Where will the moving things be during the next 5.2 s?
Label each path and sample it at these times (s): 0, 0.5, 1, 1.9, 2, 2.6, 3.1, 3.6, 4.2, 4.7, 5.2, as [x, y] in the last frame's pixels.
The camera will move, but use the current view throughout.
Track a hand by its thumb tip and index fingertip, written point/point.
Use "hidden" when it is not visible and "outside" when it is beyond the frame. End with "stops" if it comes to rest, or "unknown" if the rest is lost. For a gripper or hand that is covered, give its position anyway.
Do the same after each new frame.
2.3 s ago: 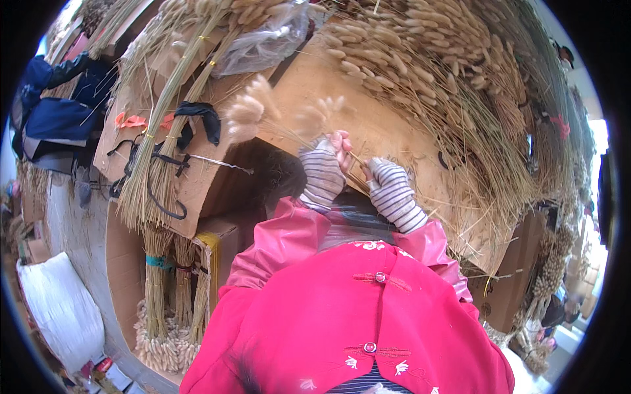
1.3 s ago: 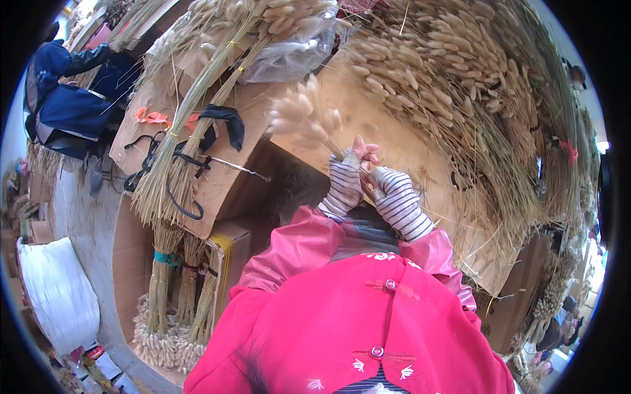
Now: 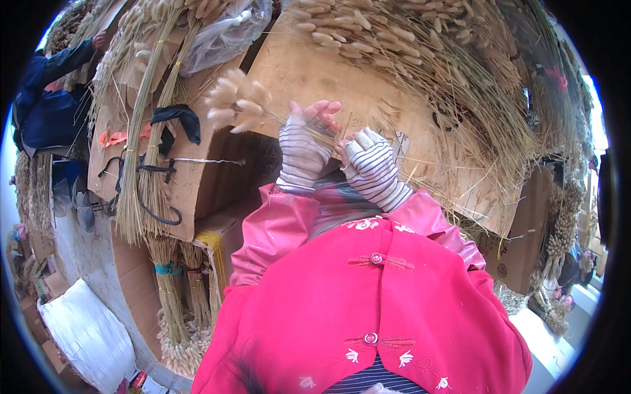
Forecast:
bunch of dried bunny tail grass: [304, 129] [304, 131] [304, 137] [299, 126] [299, 123] [322, 119] [318, 140] stops
left hand: [289, 102]/[326, 101] [285, 104]/[322, 103] [269, 106]/[306, 105] [275, 100]/[309, 98] [279, 100]/[315, 99] [332, 111]/[346, 98] [320, 117]/[335, 116] [326, 110]/[337, 106] [321, 111]/[334, 111] [320, 110]/[331, 109] [319, 112]/[329, 110]
right hand: [341, 151]/[345, 145] [348, 139]/[352, 140] [506, 165]/[509, 169] [475, 168]/[468, 148] [362, 167]/[355, 127] [358, 153]/[358, 154] [357, 167]/[356, 154] [375, 138]/[375, 136] [354, 128]/[362, 138] [413, 114]/[420, 98] [371, 147]/[372, 145]

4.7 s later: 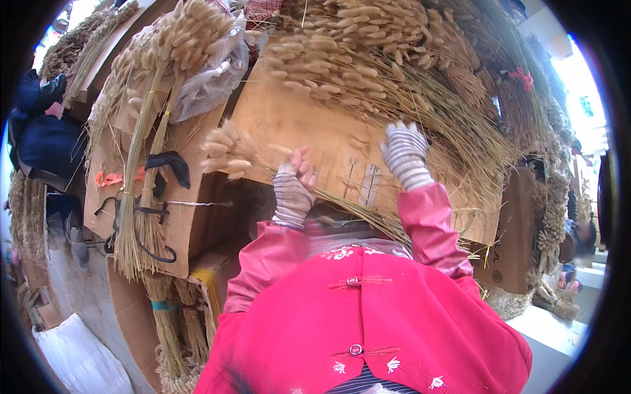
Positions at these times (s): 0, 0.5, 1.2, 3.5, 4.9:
left hand: [296, 152]/[306, 150] [295, 154]/[304, 151] [289, 155]/[297, 155] [295, 161]/[299, 155] [285, 156]/[291, 156]
right hand: [384, 145]/[389, 128] [345, 181]/[346, 179] [381, 146]/[388, 139] [308, 137]/[321, 130] [392, 138]/[406, 129]

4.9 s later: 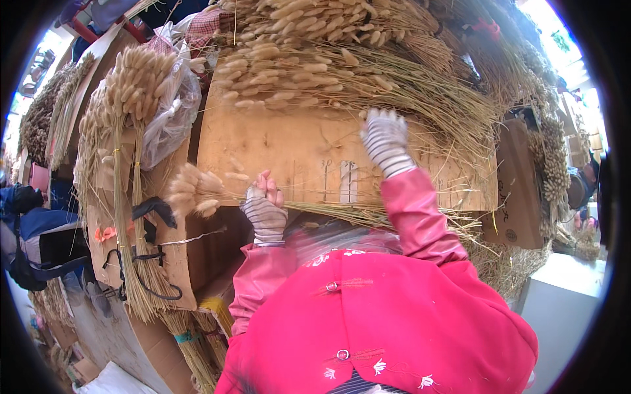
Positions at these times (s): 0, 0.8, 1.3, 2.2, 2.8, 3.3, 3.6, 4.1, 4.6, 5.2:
left hand: [256, 175]/[264, 172] [264, 173]/[273, 171] [268, 172]/[279, 170] [270, 170]/[280, 171] [268, 173]/[281, 172] [270, 172]/[280, 170] [269, 171]/[280, 171] [268, 171]/[280, 171] [264, 175]/[274, 174] [254, 184]/[263, 182]
right hand: [362, 127]/[375, 114] [404, 126]/[408, 121] [361, 131]/[365, 131] [341, 152]/[344, 146] [371, 123]/[369, 126] [365, 146]/[360, 147] [369, 133]/[370, 132] [386, 116]/[384, 118] [368, 149]/[360, 145] [343, 140]/[344, 139]

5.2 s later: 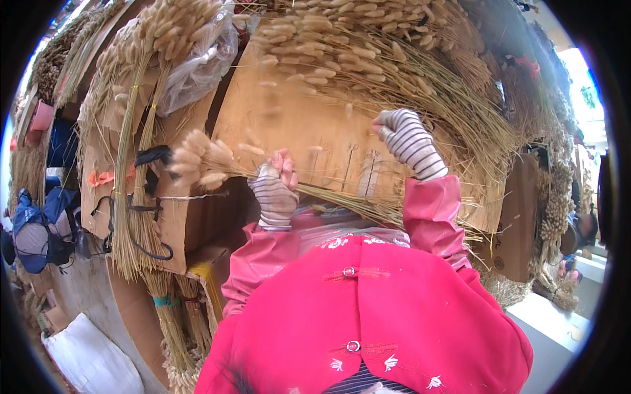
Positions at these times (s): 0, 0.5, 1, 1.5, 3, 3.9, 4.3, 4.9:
bunch of dried bunny tail grass: [272, 180] [272, 178] [271, 170] stops
left hand: [275, 151]/[284, 152] [277, 150]/[290, 149] [294, 151]/[298, 162] [298, 152]/[303, 154] [280, 148]/[286, 147] [277, 143]/[286, 139] [278, 143]/[288, 142] [271, 143]/[281, 140]
right hand: [374, 129]/[374, 128] [342, 150]/[344, 150] [298, 155]/[297, 150] [295, 146]/[297, 134] [392, 134]/[397, 133] [392, 171]/[393, 165] [310, 158]/[316, 155] [366, 179]/[371, 166]

